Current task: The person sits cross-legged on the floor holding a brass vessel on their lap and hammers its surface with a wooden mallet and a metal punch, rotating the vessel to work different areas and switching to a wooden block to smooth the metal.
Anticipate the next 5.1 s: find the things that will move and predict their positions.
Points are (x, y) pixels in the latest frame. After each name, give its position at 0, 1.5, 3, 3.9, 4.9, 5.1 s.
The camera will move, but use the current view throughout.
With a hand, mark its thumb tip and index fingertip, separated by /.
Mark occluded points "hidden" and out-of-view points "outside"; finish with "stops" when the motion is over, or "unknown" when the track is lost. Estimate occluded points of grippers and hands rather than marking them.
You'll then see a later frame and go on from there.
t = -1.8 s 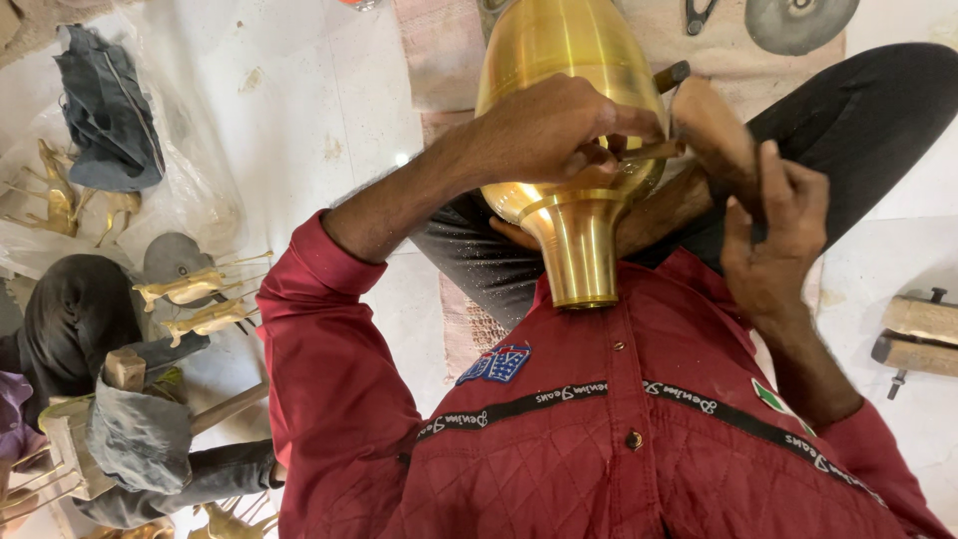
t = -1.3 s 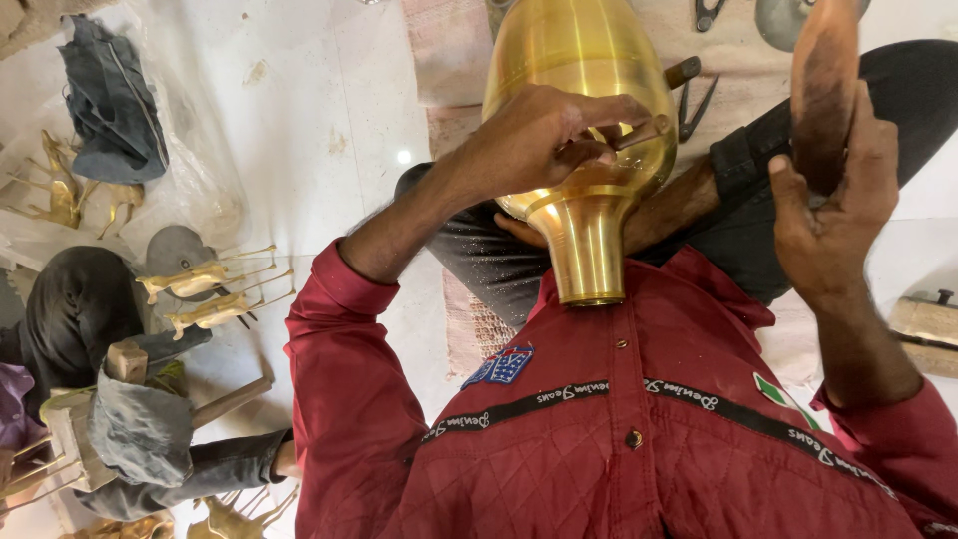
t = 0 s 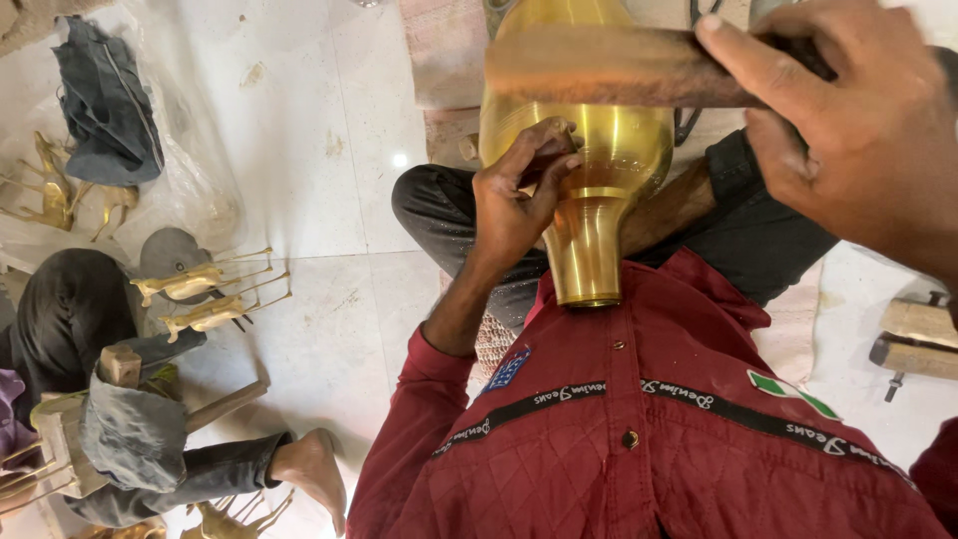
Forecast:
brass vase: (584, 142) (573, 85) (576, 117) (578, 113) (574, 121) (574, 123)
wooden mallet stick: (644, 67) (594, 130) (776, 104) (815, 191) (713, 162) (843, 187)
metal punch: (570, 141) hidden (618, 131) (656, 173) (673, 160) (673, 162)
left hand: (569, 162)/(562, 129) (566, 172)/(548, 155) (594, 158)/(615, 105) (626, 183)/(672, 159) (635, 172)/(690, 144) (633, 170)/(692, 143)
right hand: (761, 109)/(701, 56) (726, 120)/(645, 97) (786, 156)/(823, 72) (737, 231)/(827, 194) (711, 224)/(742, 165) (741, 216)/(832, 188)

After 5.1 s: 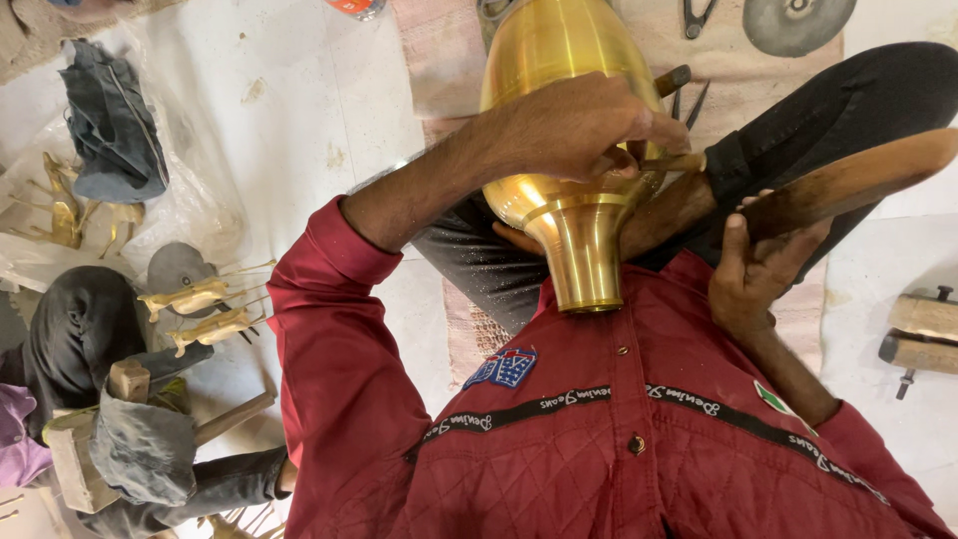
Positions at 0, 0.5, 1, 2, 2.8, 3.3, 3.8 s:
wooden mallet stick: (846, 183) (777, 166) (695, 165) (804, 85) (700, 140) (758, 190) (807, 208)
metal punch: (672, 163) (669, 162) (649, 155) (618, 133) (624, 151) (651, 185) (652, 181)
left hand: (633, 173)/(691, 144) (630, 175)/(680, 144) (616, 177)/(662, 137) (599, 152)/(632, 110) (612, 173)/(646, 139) (619, 185)/(661, 172) (605, 175)/(660, 158)
right hand: (744, 215)/(834, 184) (731, 216)/(773, 173) (707, 225)/(726, 165) (772, 152)/(835, 69) (752, 197)/(762, 142) (734, 204)/(786, 175) (740, 216)/(829, 194)

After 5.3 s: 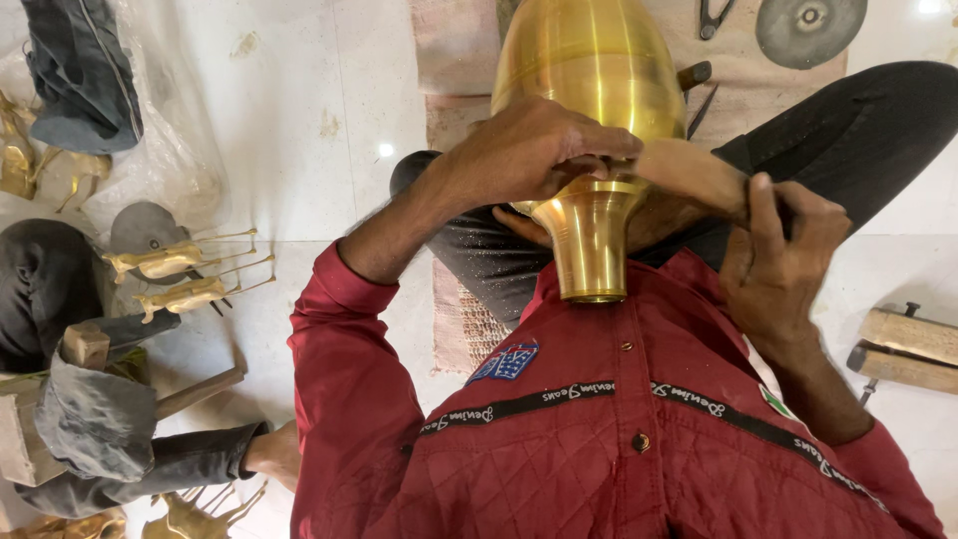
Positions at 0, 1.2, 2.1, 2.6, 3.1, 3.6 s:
wooden mallet stick: (699, 178) (719, 148) (679, 89) (657, 91) (685, 114) (705, 126)
metal punch: (621, 166) (645, 148) (590, 132) (591, 117) (593, 99) (633, 143)
left hand: (600, 169)/(646, 146) (608, 159)/(658, 128) (583, 153)/(596, 112) (578, 158)/(573, 129) (579, 138)/(583, 114) (603, 153)/(651, 120)
right hand: (740, 228)/(751, 187) (747, 204)/(770, 152) (784, 123)/(741, 81) (792, 117)/(710, 63) (752, 176)/(741, 111) (730, 184)/(748, 132)

